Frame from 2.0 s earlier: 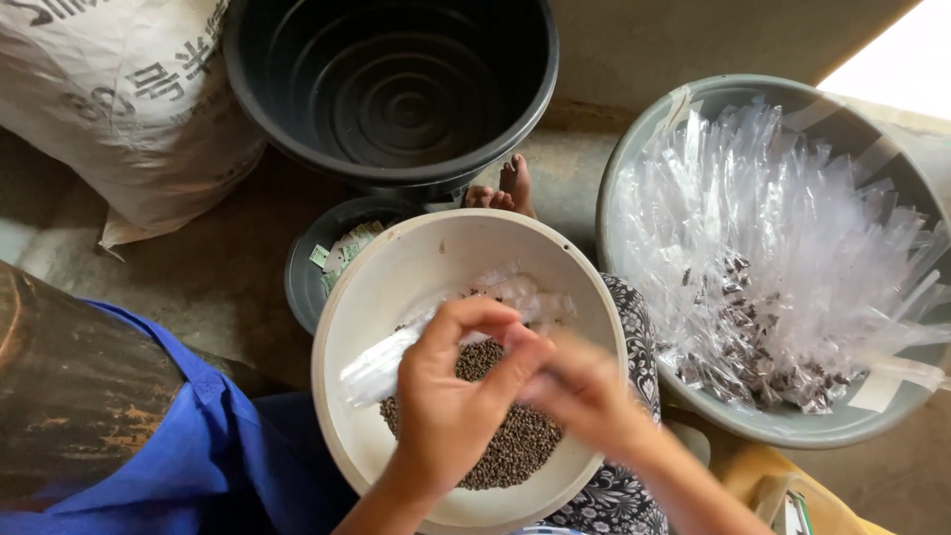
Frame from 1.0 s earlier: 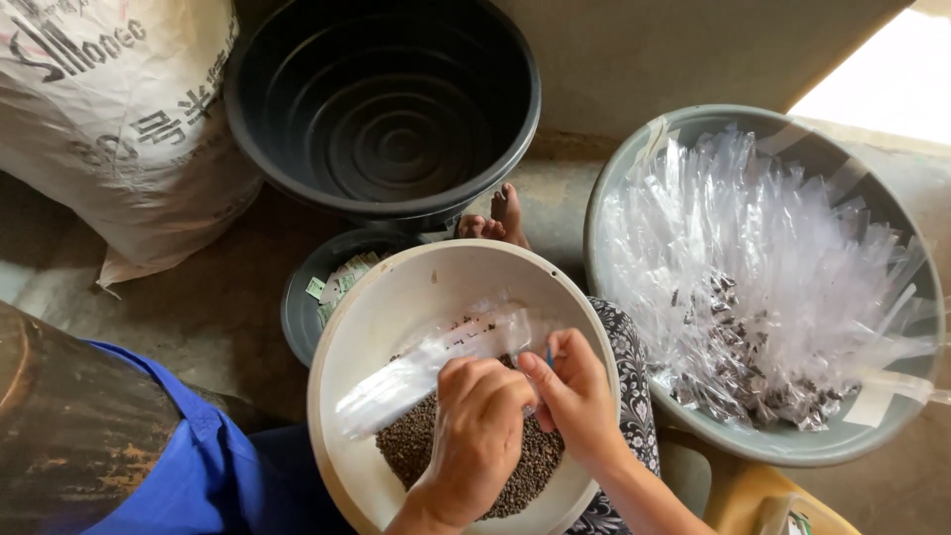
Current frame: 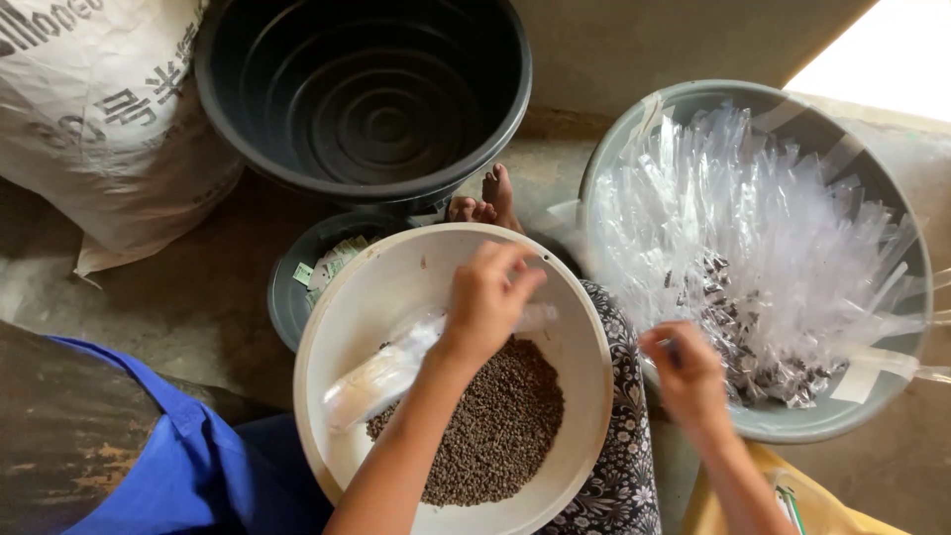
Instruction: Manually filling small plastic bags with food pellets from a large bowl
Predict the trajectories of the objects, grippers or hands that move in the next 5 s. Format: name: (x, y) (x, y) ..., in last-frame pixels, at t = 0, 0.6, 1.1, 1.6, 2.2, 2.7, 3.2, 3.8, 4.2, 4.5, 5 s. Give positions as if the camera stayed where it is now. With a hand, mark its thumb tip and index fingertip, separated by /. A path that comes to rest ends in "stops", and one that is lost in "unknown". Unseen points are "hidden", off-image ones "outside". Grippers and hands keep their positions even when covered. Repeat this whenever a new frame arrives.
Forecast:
small blue spoon: (672, 352) (598, 357) (530, 362) (621, 316) (645, 320) (543, 337) (577, 373) (678, 347) (644, 358) (477, 391) (563, 342)
small clear plastic bag: hidden (504, 366) (480, 436) (525, 368) (548, 328) (524, 361) (521, 386) (604, 274) hidden hidden hidden
small clear plastic bag: hidden hidden hidden hidden hidden hidden hidden hidden (531, 315) (490, 387) (505, 432)
left hand: (547, 274)/(535, 255) (550, 357)/(560, 339) (511, 428)/(480, 418) (539, 378)/(520, 351) (504, 354)/(504, 357) (525, 373)/(530, 377) (516, 382)/(516, 373) (532, 274)/(524, 254) (530, 301)/(531, 301) (530, 403)/(509, 392) (532, 439)/(507, 427)
right hand: (641, 340)/(641, 342) (514, 381)/(502, 380) (531, 339)/(525, 365) (627, 305)/(602, 308) (608, 326)/(604, 321) (517, 339)/(535, 342) (543, 383)/(537, 392) (646, 345)/(646, 340) (653, 328)/(626, 330) (508, 383)/(509, 369) (562, 321)/(552, 345)

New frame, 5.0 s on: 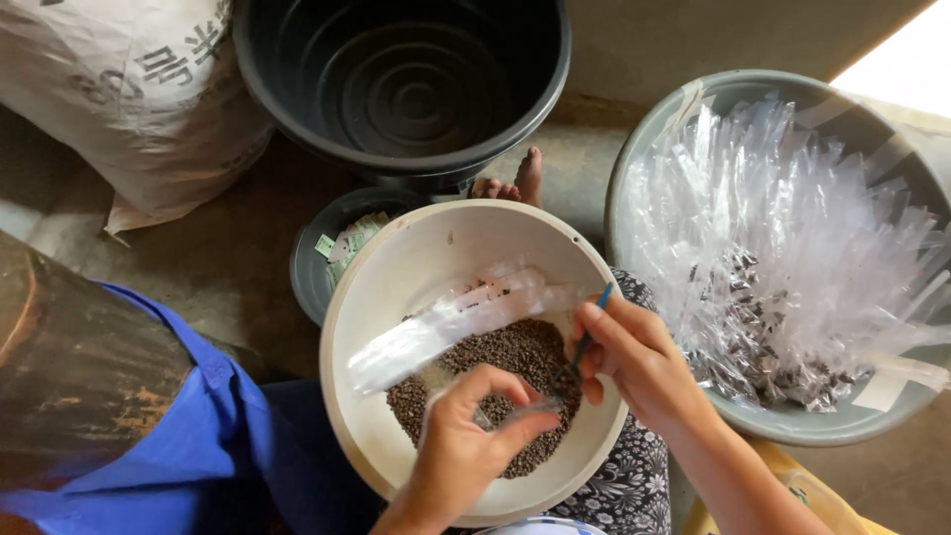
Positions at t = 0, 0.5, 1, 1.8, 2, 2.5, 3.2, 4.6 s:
small blue spoon: (590, 330) (584, 375) (578, 420) (599, 370) (576, 379) (751, 347) (496, 372) (662, 352)
small clear plastic bag: (528, 415) (536, 353) (523, 359) (534, 388) (540, 371) (707, 289) hidden hidden
small clear plastic bag: hidden hidden hidden hidden hidden hidden (524, 386) (559, 335)
left hand: (555, 423)/(530, 410) (565, 334)/(548, 323) (493, 316)/(501, 308) (532, 368)/(537, 358) (540, 335)/(543, 347) (561, 305)/(562, 288) (563, 410)/(524, 388) (496, 302)/(504, 307)
right hand: (591, 309)/(579, 332) (518, 394)/(512, 382) (555, 407)/(542, 408) (565, 371)/(552, 389) (540, 366)/(530, 361) (720, 338)/(731, 333) (532, 347)/(523, 341) (617, 354)/(611, 354)

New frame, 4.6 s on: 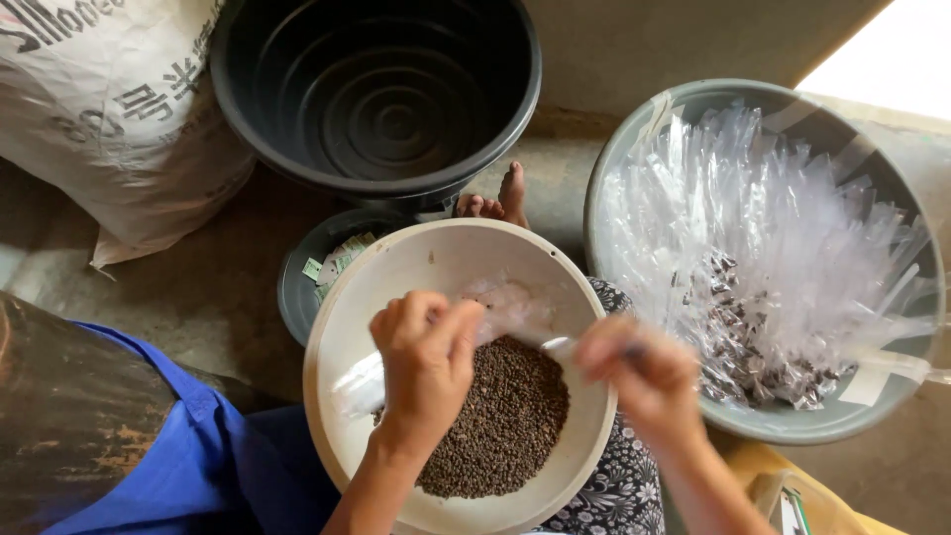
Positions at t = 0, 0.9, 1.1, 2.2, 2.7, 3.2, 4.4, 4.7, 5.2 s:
small blue spoon: (635, 352) (559, 439) (551, 344) (650, 364) (628, 349) (516, 350) (673, 304) (633, 366) (718, 322)
small clear plastic bag: (535, 342) (520, 367) (540, 349) (561, 279) hidden hidden hidden hidden hidden
small clear plastic bag: hidden hidden hidden hidden hidden (515, 422) (565, 338) (528, 346) (593, 321)
left hand: (473, 312)/(480, 317) (522, 387)/(527, 373) (521, 390)/(533, 402) (498, 225)/(496, 214) (531, 286)/(536, 246) (507, 441)/(488, 432) (525, 371)/(532, 403) (484, 340)/(490, 334) (552, 345)/(552, 353)
right hand: (593, 357)/(585, 358) (533, 429)/(521, 424) (536, 351)/(533, 363) (620, 351)/(612, 353) (643, 321)/(617, 329) (501, 376)/(497, 375) (629, 281)/(624, 289) (573, 363)/(566, 353) (669, 303)/(663, 314)

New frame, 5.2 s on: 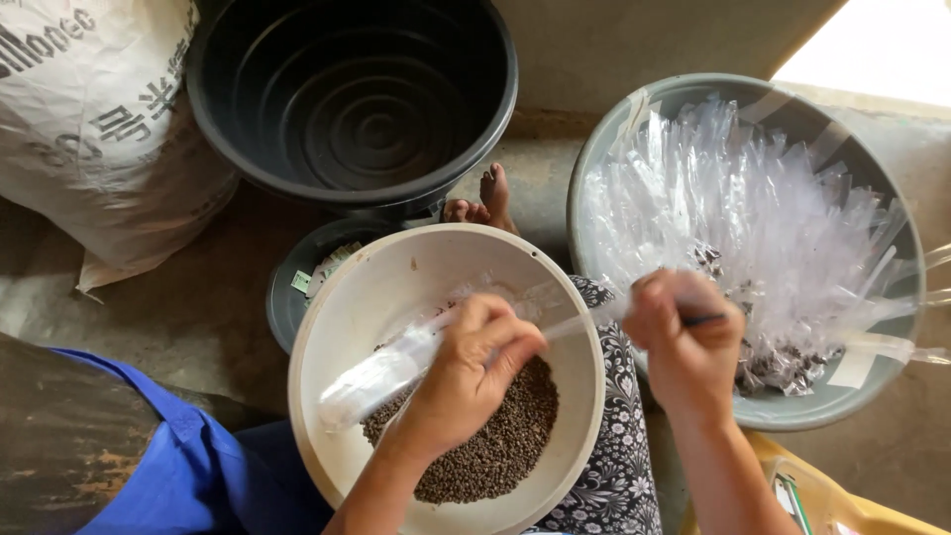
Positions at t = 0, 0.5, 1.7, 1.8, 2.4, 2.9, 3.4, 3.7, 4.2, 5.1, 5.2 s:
small blue spoon: (698, 320) (560, 345) (707, 329) (677, 334) (460, 374) (532, 348) (582, 330) (617, 318) (542, 347) (549, 430) (579, 417)
small clear plastic bag: (576, 322) (529, 340) (646, 279) hidden hidden hidden hidden hidden hidden hidden hidden
small clear plastic bag: hidden hidden hidden hidden (479, 360) (483, 422) (486, 372) (540, 348) (511, 338) (473, 348) (494, 330)
left hand: (537, 348)/(538, 356) (516, 368)/(527, 370) (540, 269)/(535, 260) (544, 291)/(543, 282) (515, 363)/(515, 345) (499, 437)/(478, 428) (488, 357)/(442, 335) (510, 393)/(517, 411) (493, 397)/(507, 394) (420, 289)/(431, 296) (437, 256)/(441, 259)
right hand: (650, 302)/(646, 313) (533, 332)/(532, 343) (679, 307)/(676, 313) (694, 311)/(703, 302) (493, 350)/(487, 331) (535, 319)/(526, 340) (481, 423)/(469, 415) (581, 324)/(575, 319) (523, 357)/(513, 355) (513, 421)/(513, 430) (547, 412)/(541, 417)

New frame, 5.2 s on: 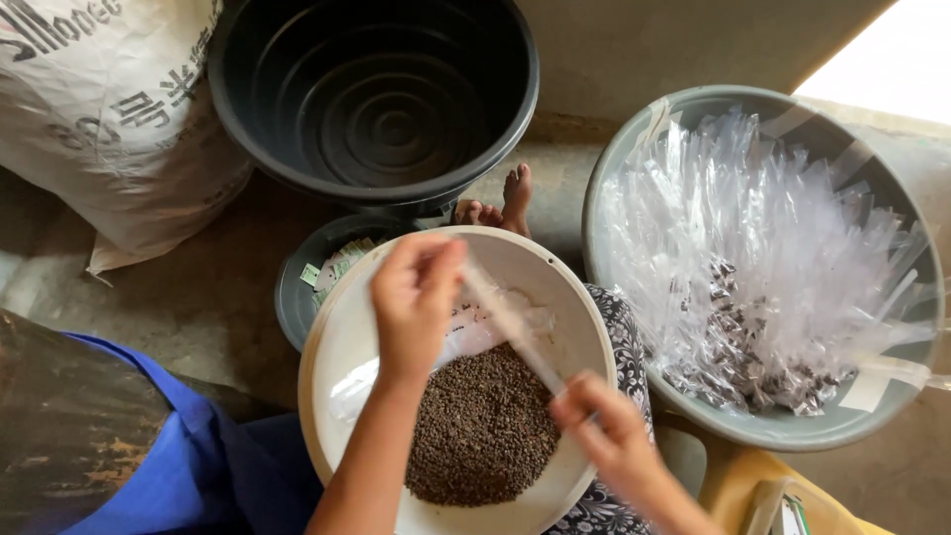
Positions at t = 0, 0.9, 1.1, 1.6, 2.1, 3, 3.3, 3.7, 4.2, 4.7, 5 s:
small blue spoon: (593, 418) hidden hidden (557, 363) (567, 395) (535, 384) (572, 393) (587, 414) (528, 401) (467, 387) (518, 347)
small clear plastic bag: hidden (501, 366) (436, 434) (525, 404) (521, 372) (495, 374) (514, 417) (489, 313) (685, 278) hidden hidden
small clear plastic bag: hidden hidden hidden hidden hidden hidden hidden hidden (538, 317) (473, 397) (449, 435)
left hand: (460, 250)/(465, 254) (543, 383)/(535, 373) (531, 465)/(469, 448) (557, 423)/(527, 370) (577, 428)/(534, 322) (496, 354)/(490, 345) (512, 383)/(512, 381) (449, 250)/(454, 259) (540, 310)/(533, 308) (533, 427)/(496, 407) (496, 425)/(447, 409)
right hand: (560, 411)/(555, 416) (504, 362)/(493, 338) (509, 374)/(503, 372) (551, 363)/(546, 369) (525, 387)/(516, 395) (503, 394)/(506, 395) (538, 403)/(533, 424) (546, 397)/(543, 405) (721, 327)/(700, 320) (484, 366)/(466, 338) (510, 358)/(507, 367)

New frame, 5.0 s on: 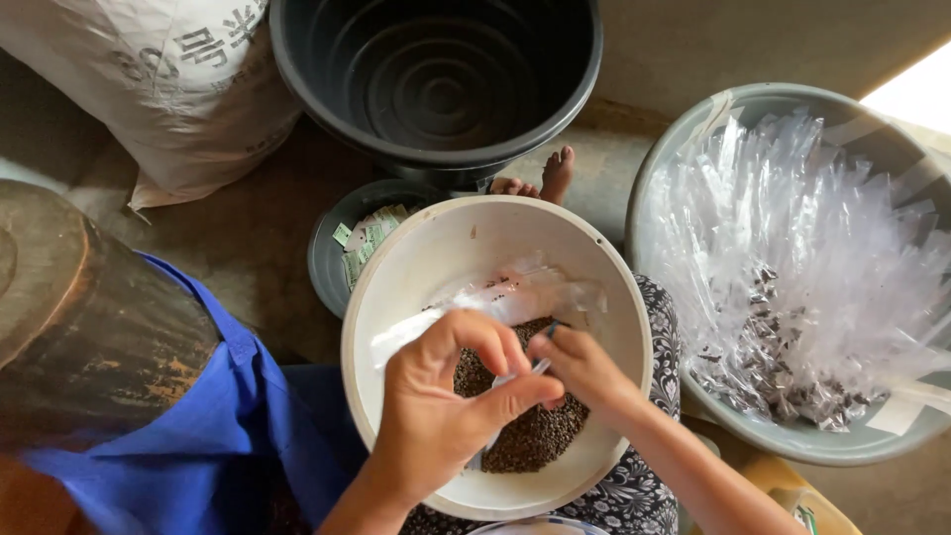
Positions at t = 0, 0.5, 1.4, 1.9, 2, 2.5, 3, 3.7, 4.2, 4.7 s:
small blue spoon: (547, 334) (602, 343) (602, 334) (606, 386) (605, 379) (609, 373) (601, 394) (787, 350) (498, 368) (594, 341)
small clear plastic bag: (502, 401) (555, 335) (578, 336) (565, 373) (566, 375) (565, 365) (558, 351) (757, 286) hidden hidden
small clear plastic bag: hidden hidden hidden hidden hidden hidden hidden (570, 306) (540, 377) (537, 419)
left hand: (549, 397)/(502, 376) (593, 349)/(570, 314) (543, 372)/(569, 361) (547, 366)/(541, 363) (546, 374)/(553, 368) (576, 371)/(563, 380) (554, 310)/(552, 329) (573, 294)/(573, 295) (592, 409)/(553, 385) (566, 425)/(546, 406)
right hand: (539, 343)/(533, 353) (585, 354)/(572, 331) (581, 336)/(564, 311) (596, 366)/(568, 371) (590, 361)/(568, 363) (574, 363)/(570, 339) (568, 379)/(561, 384) (778, 335)/(768, 326) (545, 337)/(536, 321) (598, 316)/(586, 345)

